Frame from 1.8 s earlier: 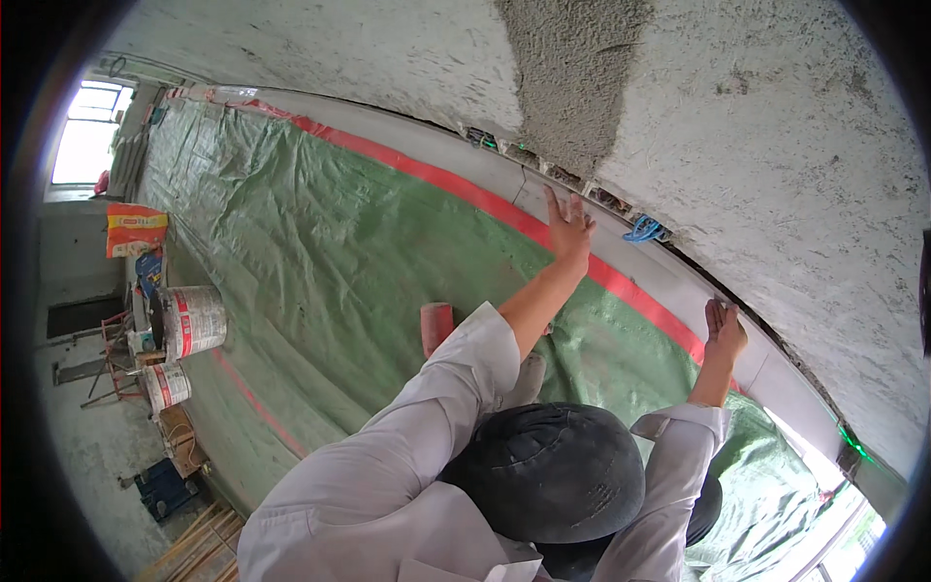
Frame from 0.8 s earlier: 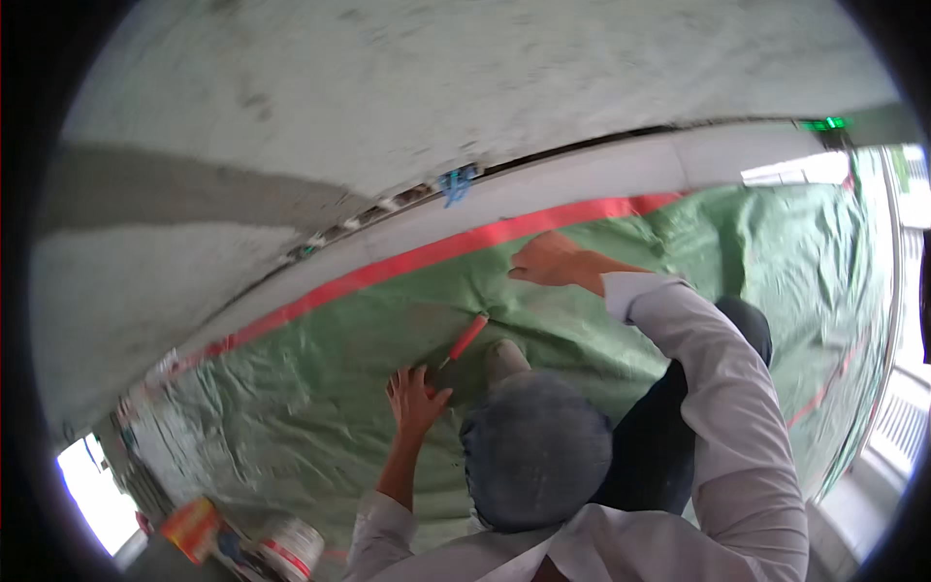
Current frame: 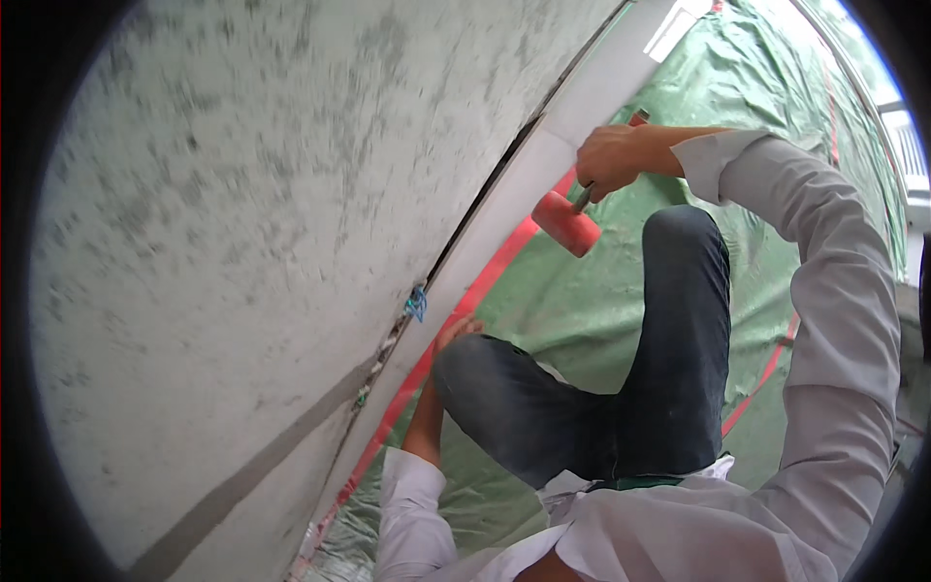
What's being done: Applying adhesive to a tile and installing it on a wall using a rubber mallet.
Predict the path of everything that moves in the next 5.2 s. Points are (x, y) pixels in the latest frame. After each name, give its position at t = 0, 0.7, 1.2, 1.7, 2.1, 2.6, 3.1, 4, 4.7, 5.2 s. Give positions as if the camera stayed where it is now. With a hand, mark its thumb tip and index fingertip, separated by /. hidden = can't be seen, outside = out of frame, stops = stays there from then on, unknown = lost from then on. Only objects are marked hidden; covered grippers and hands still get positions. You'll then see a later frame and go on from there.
red rubber mallet: (567, 223) (540, 217) (522, 206) (523, 200) (531, 209) (522, 215) (540, 217) (466, 291) (464, 297) (456, 300)
left hand: (478, 326)/(478, 311) (439, 282)/(438, 278) (425, 291)/(419, 293) (422, 292)/(414, 295) (422, 293)/(411, 296) (418, 293)/(410, 297) (440, 290)/(430, 290) (409, 312)/(407, 330) (407, 316)/(403, 337) (404, 319)/(400, 340)
right hand: (602, 204)/(602, 189) (572, 208)/(555, 207) (551, 192)/(536, 197) (554, 192)/(540, 198) (549, 192)/(537, 196) (548, 198)/(533, 200) (549, 212)/(532, 211) (500, 258)/(480, 265) (495, 262)/(475, 266) (488, 265)/(468, 269)

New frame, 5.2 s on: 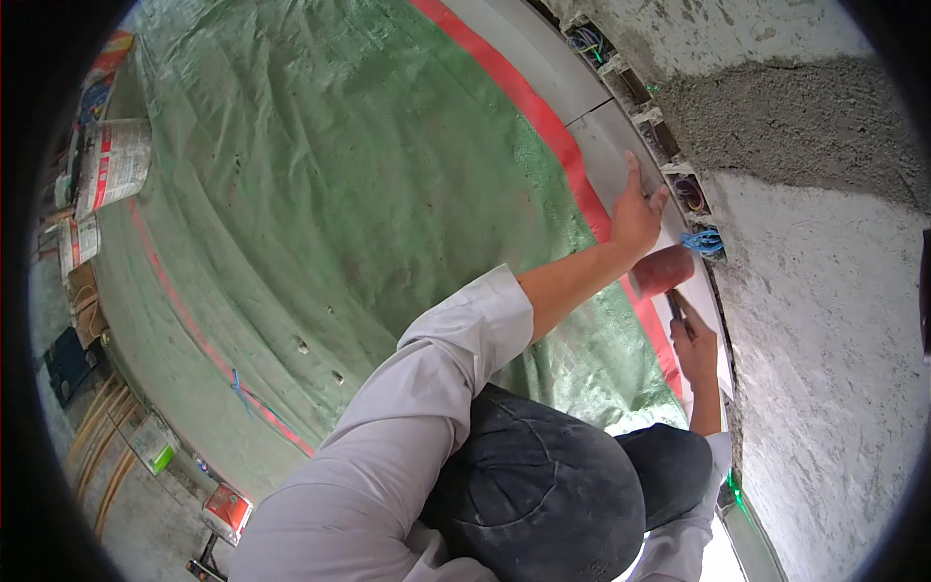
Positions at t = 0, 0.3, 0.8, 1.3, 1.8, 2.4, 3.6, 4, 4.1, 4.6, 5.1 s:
red rubber mallet: (662, 272) (665, 274) (660, 265) (637, 323) (684, 352) (713, 417) (719, 407) (716, 409) (716, 410) (712, 410) (696, 386)
left hand: (666, 188)/(624, 151) (666, 189)/(624, 155) (659, 187)/(616, 149) (597, 162)/(590, 124) (655, 205)/(636, 169) (643, 175)/(630, 163) (660, 195)/(637, 163) (663, 188)/(636, 171) (665, 194)/(637, 173) (647, 172)/(626, 148) (637, 203)/(653, 185)
right hand: (678, 326)/(678, 295) (677, 332)/(677, 301) (672, 321)/(672, 289) (649, 371)/(648, 336) (675, 386)/(674, 362) (683, 436)/(702, 426) (693, 418)/(708, 413) (687, 423)/(704, 417) (688, 422)/(704, 416) (681, 422)/(700, 418) (668, 416)/(688, 403)

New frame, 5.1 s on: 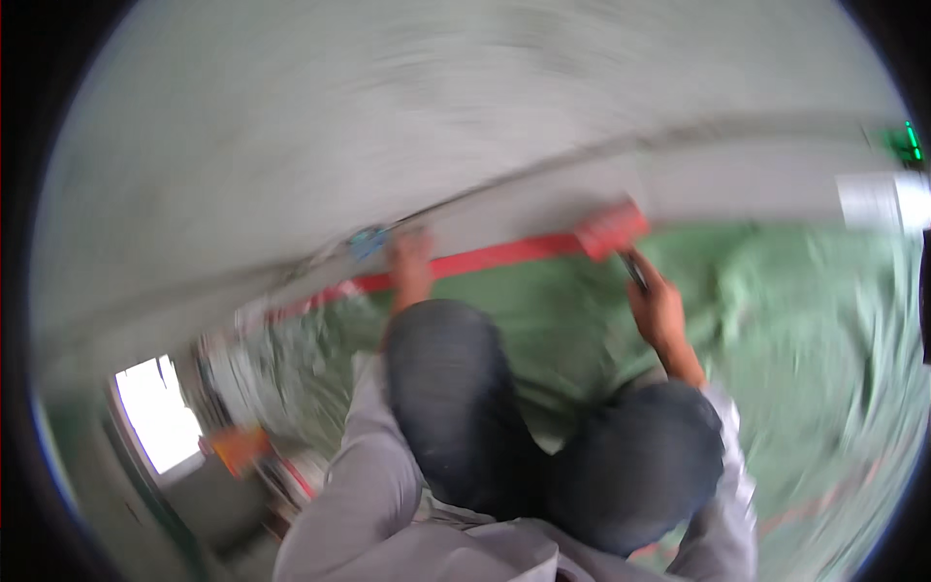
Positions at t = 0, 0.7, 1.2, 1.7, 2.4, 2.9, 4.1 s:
red rubber mallet: (612, 231) (476, 269) (421, 279) (411, 274) (406, 272) (407, 278) (414, 268)
left hand: (427, 246)/(421, 227) (378, 249)/(375, 252) (377, 245)/(376, 253) (379, 245)/(373, 253) (379, 244)/(374, 252) (379, 243)/(377, 253) (395, 236)/(382, 250)
right hand: (640, 284)/(640, 248) (504, 272)/(488, 258) (437, 282)/(427, 273) (424, 275)/(415, 267) (420, 275)/(412, 264) (420, 281)/(412, 271) (429, 271)/(420, 260)

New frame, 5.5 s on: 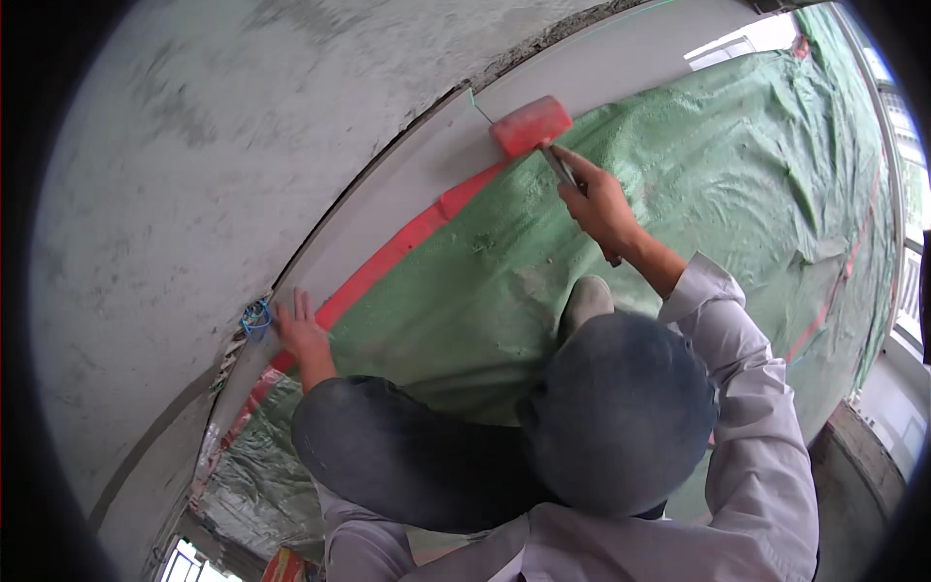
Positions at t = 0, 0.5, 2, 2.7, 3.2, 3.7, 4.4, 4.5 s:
red rubber mallet: (531, 128) (505, 87) (473, 225) (474, 190) stops
left hand: (281, 304)/(275, 304) (267, 283)/(261, 303) (341, 259)/(342, 255) (312, 480)/(314, 465) (659, 560)/(665, 553) outside/(637, 578) outside/(546, 572) (538, 581)/(546, 571)
right hand: (569, 190)/(558, 148) (542, 141)/(531, 102) (526, 238)/(508, 214) (565, 242)/(616, 229) outside (454, 510)/(464, 491) (303, 243)/(305, 231) (304, 231)/(307, 221)

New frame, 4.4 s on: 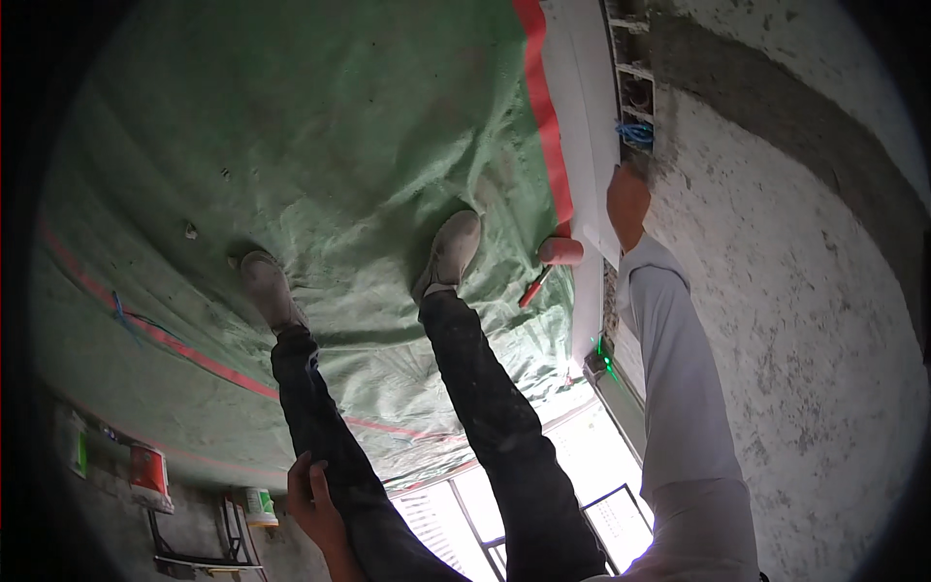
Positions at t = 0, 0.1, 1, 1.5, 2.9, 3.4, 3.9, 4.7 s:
left hand: (313, 469)/(309, 457) (318, 466)/(313, 455) (316, 462)/(314, 453) (315, 461)/(314, 450) (314, 462)/(313, 451) (311, 464)/(307, 451) (307, 557)/(294, 541) (227, 581)/(216, 572)
right hand: (614, 168)/(619, 176) (617, 168)/(621, 178) (624, 171)/(624, 174) (623, 166)/(624, 173) (623, 166)/(624, 172) (586, 225)/(594, 220) (553, 527)/(557, 532) outside

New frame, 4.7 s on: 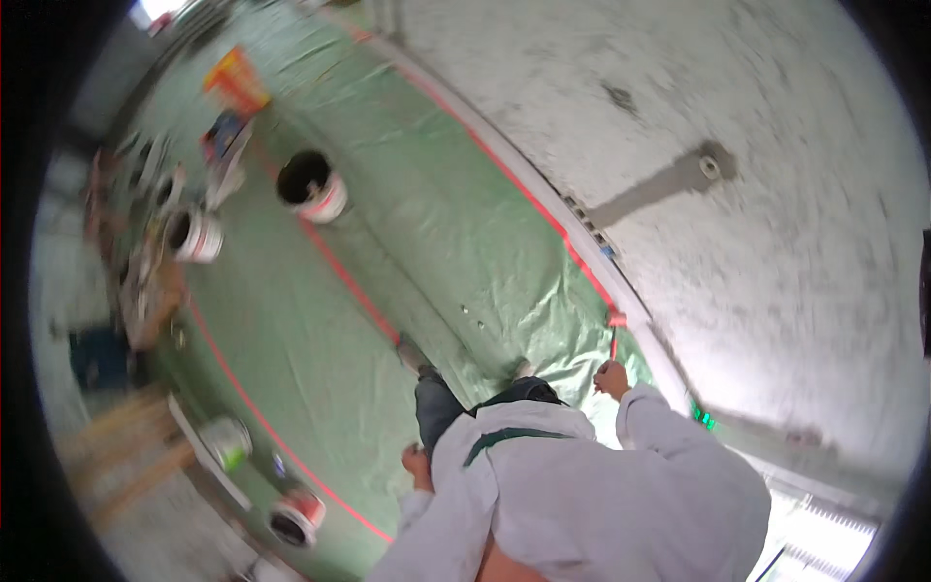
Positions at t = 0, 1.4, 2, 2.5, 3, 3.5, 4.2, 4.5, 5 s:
metal trowel: (313, 191) (313, 191) (313, 191) (313, 191) (315, 197) (320, 200) (320, 197) (303, 162) (302, 189)
left hand: (433, 442)/(428, 436) (360, 324)/(358, 324) (351, 352)/(350, 350) (298, 307)/(303, 308) (395, 368)/(402, 368) (378, 358)/(385, 355) (348, 328)/(353, 331) (317, 284)/(321, 288) (318, 267)/(317, 272)
right hand: (606, 376)/(608, 378) (547, 267)/(547, 277) (466, 225)/(468, 232) (364, 179)/(377, 190) (342, 213)/(348, 210) (354, 214)/(353, 210) (353, 200)/(360, 206) (333, 165)/(342, 162) (330, 189)/(332, 186)

